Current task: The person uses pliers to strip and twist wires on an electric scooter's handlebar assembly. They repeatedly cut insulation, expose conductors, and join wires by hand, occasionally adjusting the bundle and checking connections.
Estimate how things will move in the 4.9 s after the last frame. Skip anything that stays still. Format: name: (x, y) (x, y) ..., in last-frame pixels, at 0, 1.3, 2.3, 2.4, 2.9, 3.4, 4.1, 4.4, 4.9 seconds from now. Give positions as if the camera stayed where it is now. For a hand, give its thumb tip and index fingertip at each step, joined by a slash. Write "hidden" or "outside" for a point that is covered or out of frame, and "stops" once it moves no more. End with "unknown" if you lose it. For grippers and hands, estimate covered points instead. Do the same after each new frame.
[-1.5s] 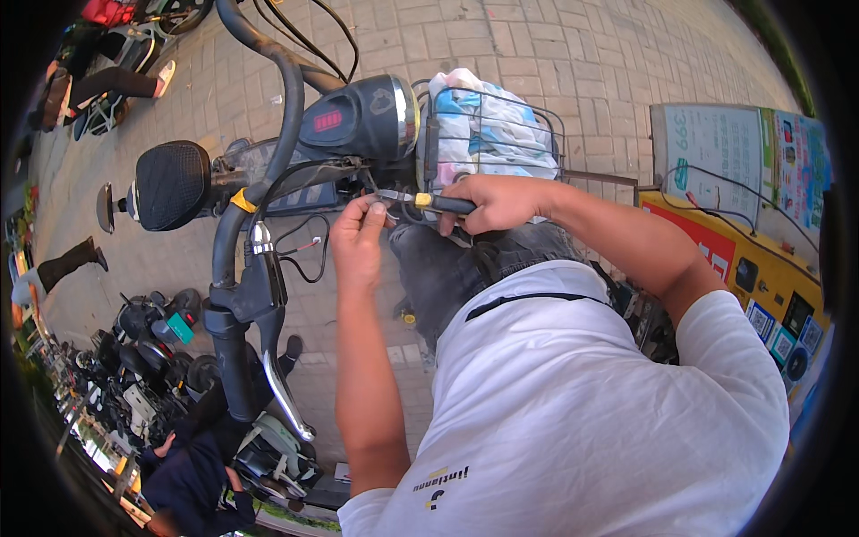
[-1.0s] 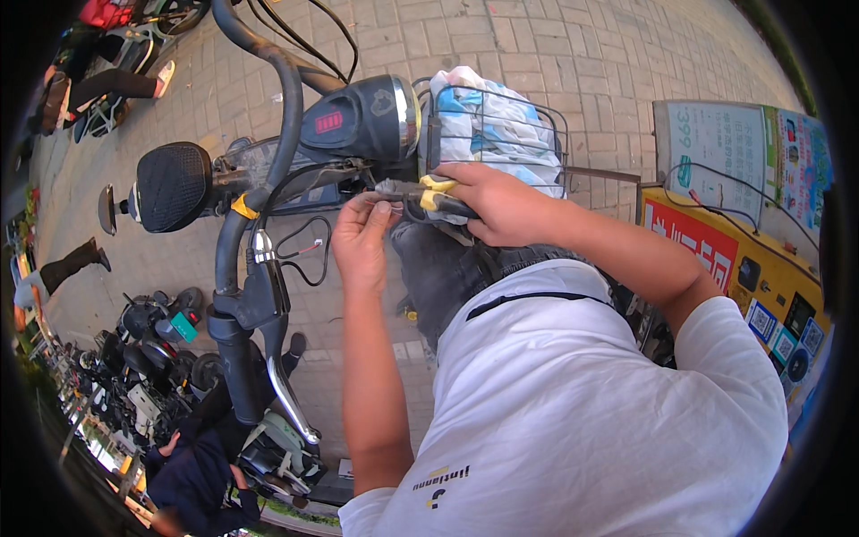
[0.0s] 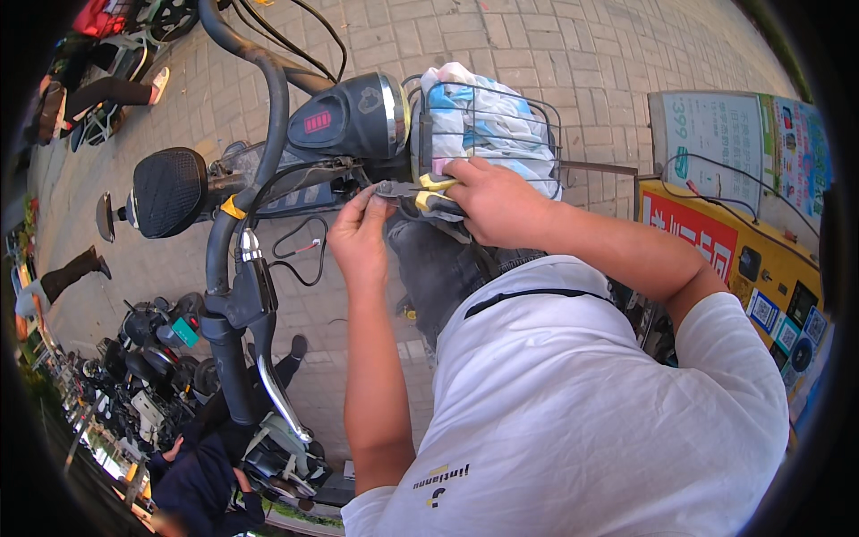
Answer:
yellow and black cutting pliers: (424, 192) (424, 177) (417, 188) (417, 190) (416, 191) (417, 157) (498, 169) stops
thin black brake lever cable: (319, 273) (319, 273) (319, 273) (319, 273) (319, 273) (319, 273) (342, 277) (359, 288) (356, 246)
left hand: (378, 194)/(378, 184) (373, 200)/(378, 194) (381, 194)/(387, 189) (381, 193)/(388, 190) (381, 192)/(386, 192) (368, 200)/(372, 188) (338, 278)/(329, 261) (366, 290)/(370, 276) (367, 231)/(353, 210)
right hand: (472, 217)/(458, 199) (465, 220)/(445, 220) (464, 208)/(451, 189) (465, 212)/(451, 191) (463, 219)/(454, 202) (461, 191)/(426, 199) (512, 199)/(511, 174) (444, 278)/(421, 214) (438, 216)/(432, 217)

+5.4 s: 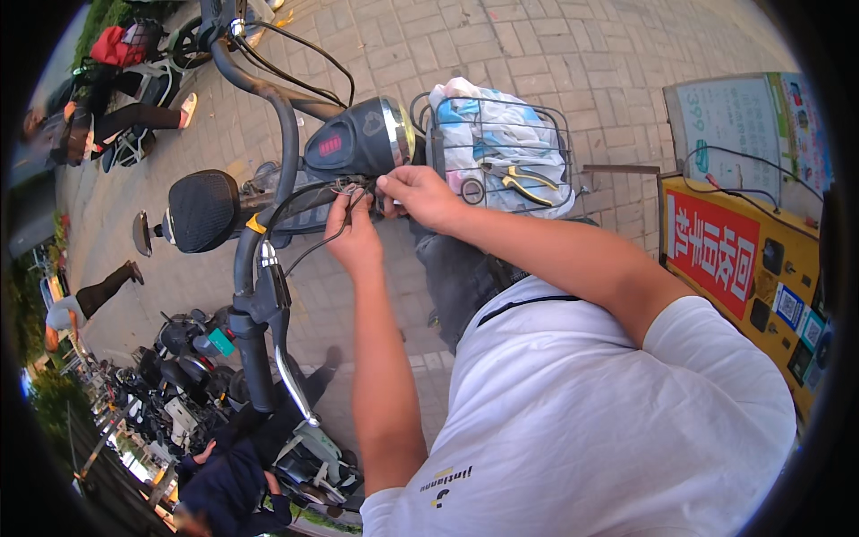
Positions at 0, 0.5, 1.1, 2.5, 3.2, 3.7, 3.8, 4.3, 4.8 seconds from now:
thin black brake lever cable: (345, 226) (338, 236) (330, 233) (310, 220) (303, 210) stops
left hand: (359, 193)/(354, 184) (350, 192)/(346, 184) (349, 203)/(339, 195) (334, 193)/(329, 193) (298, 206)/(323, 192) (289, 217)/(317, 195) (288, 220)/(305, 205) (269, 260)/(254, 230) (283, 264)/(246, 234)
right hand: (377, 180)/(379, 198) (361, 178)/(365, 205) (359, 174)/(372, 203) (360, 187)/(365, 216) (363, 181)/(362, 203) (368, 185)/(370, 207) (366, 183)/(369, 206) (357, 209)/(362, 211) (359, 200)/(355, 207)

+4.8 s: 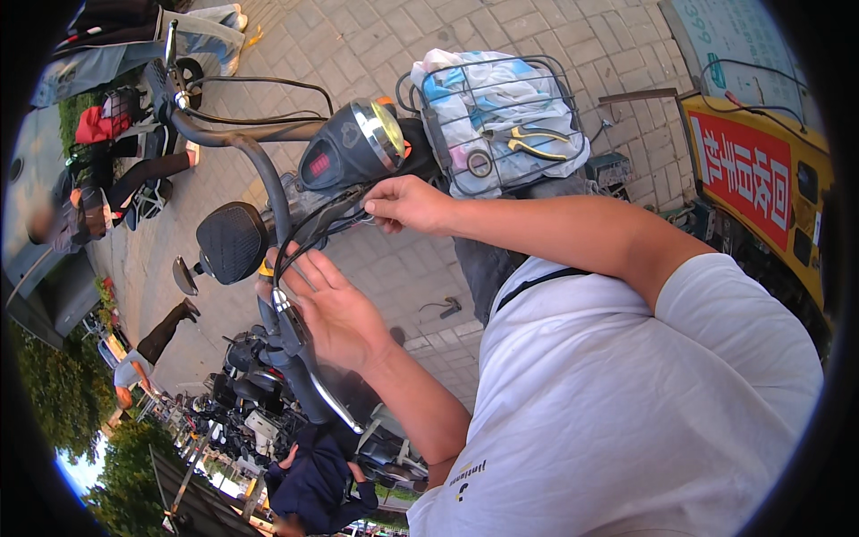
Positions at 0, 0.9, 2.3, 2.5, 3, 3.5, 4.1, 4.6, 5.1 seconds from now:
yellow and black cutting pliers: (517, 138) (517, 138) (518, 134) (498, 205) (468, 228) (475, 225) (480, 198) (474, 182) (490, 195)
thin black brake lever cable: (311, 238) (309, 240) (363, 313) (358, 307) (362, 306) (376, 298) hidden hidden (342, 287)
left hand: (298, 299)/(260, 280) (293, 300)/(265, 274) (407, 272)/(404, 264) (403, 264)/(397, 251) (417, 256)/(403, 236) (438, 241)/(423, 222) (421, 227)/(415, 223) (462, 344)/(457, 346) (401, 237)/(370, 226)
right hand: (366, 205)/(364, 212) (364, 212)/(358, 216) (535, 148)/(531, 131) (515, 227)/(512, 206) (513, 244)/(477, 227) (516, 235)/(490, 220) (496, 222)/(494, 205) (486, 205)/(468, 188) (519, 215)/(500, 210)

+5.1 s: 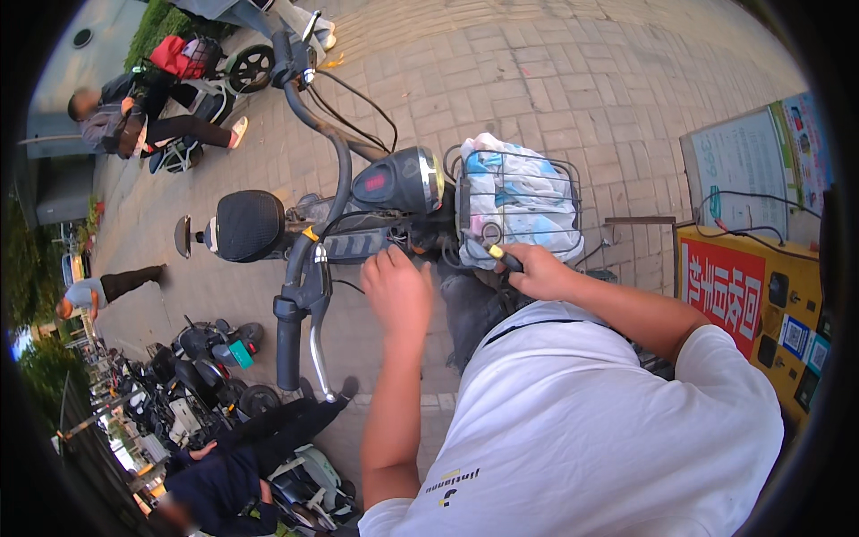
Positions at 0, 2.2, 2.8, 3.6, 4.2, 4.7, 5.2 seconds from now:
yellow and black cutting pliers: (497, 252) (471, 267) (464, 264) (490, 256) (453, 296) (449, 301) (447, 312)
thin black brake lever cable: (352, 286) hidden hidden hidden (373, 285) (363, 303) (363, 308)
left hand: (415, 264)/(395, 245) (434, 284)/(427, 275) (443, 272)/(425, 282) (470, 264)/(448, 268) (403, 302)/(411, 298) (378, 331)/(383, 319) (382, 331)/(389, 319)
right hand: (514, 276)/(500, 269) (491, 284)/(465, 262) (489, 282)/(468, 274) (503, 280)/(482, 258) (480, 325)/(461, 310) (476, 325)/(452, 304) (477, 334)/(452, 314)

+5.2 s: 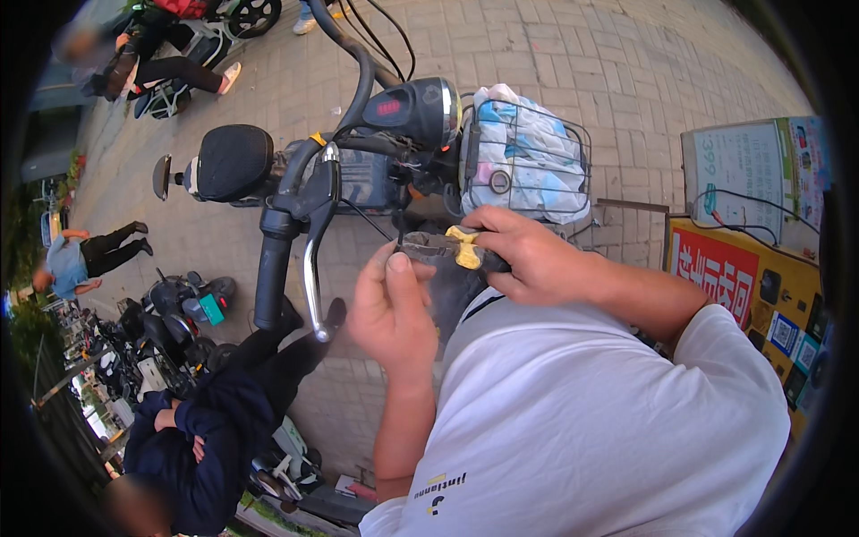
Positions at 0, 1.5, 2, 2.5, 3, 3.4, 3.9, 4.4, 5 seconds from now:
yellow and black cutting pliers: (463, 247) (465, 247) (470, 245) (469, 234) (473, 241) (577, 99) (461, 171) (453, 176) (482, 230)
thin black brake lever cable: (373, 226) (375, 221) (377, 221) (376, 221) (379, 224) (376, 213) (381, 229) (379, 216) (384, 211)
left hand: (395, 255)/(402, 243) (402, 247)/(399, 238) (409, 246)/(404, 236) (414, 244)/(416, 237) (465, 250)/(421, 281) (436, 236)/(424, 260) (438, 238)/(439, 225) (420, 235)/(428, 229) (416, 237)/(411, 232)
right hand: (494, 275)/(470, 249) (499, 276)/(472, 251) (502, 274)/(475, 248) (504, 260)/(472, 229) (504, 260)/(480, 236) (561, 110)/(546, 92) (451, 224)/(447, 212) (439, 235)/(445, 226) (511, 258)/(492, 226)

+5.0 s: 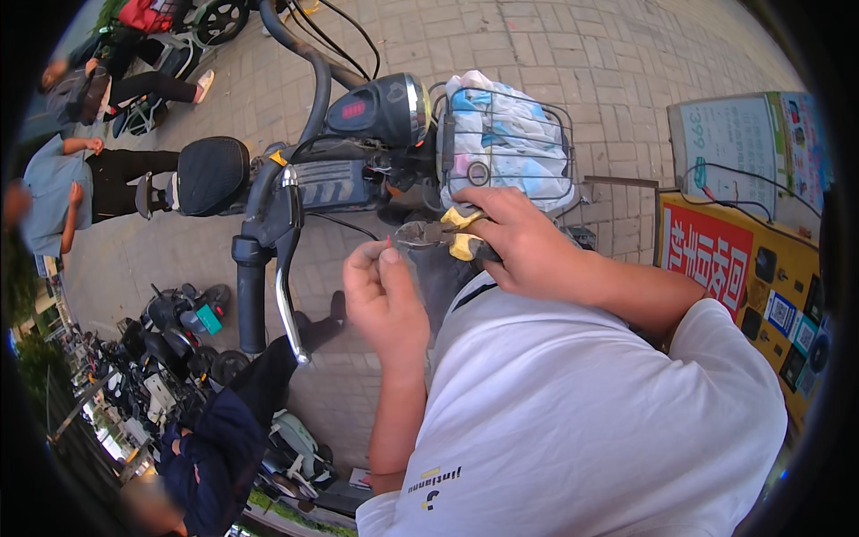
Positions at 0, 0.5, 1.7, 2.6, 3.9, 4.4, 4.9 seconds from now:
yellow and black cutting pliers: (458, 234) (445, 239) (451, 233) (440, 242) (433, 243) stops
left hand: (388, 250)/(383, 245) (396, 256)/(391, 247) (362, 262)/(367, 246) (378, 265)/(377, 253) (353, 261)/(354, 247) (360, 259)/(361, 245) (363, 261)/(364, 248)
right hand: (490, 260)/(467, 230) (484, 255)/(462, 228) (481, 266)/(452, 240) (474, 256)/(454, 238) (465, 278)/(435, 260) (462, 258)/(440, 234) (464, 256)/(448, 238)

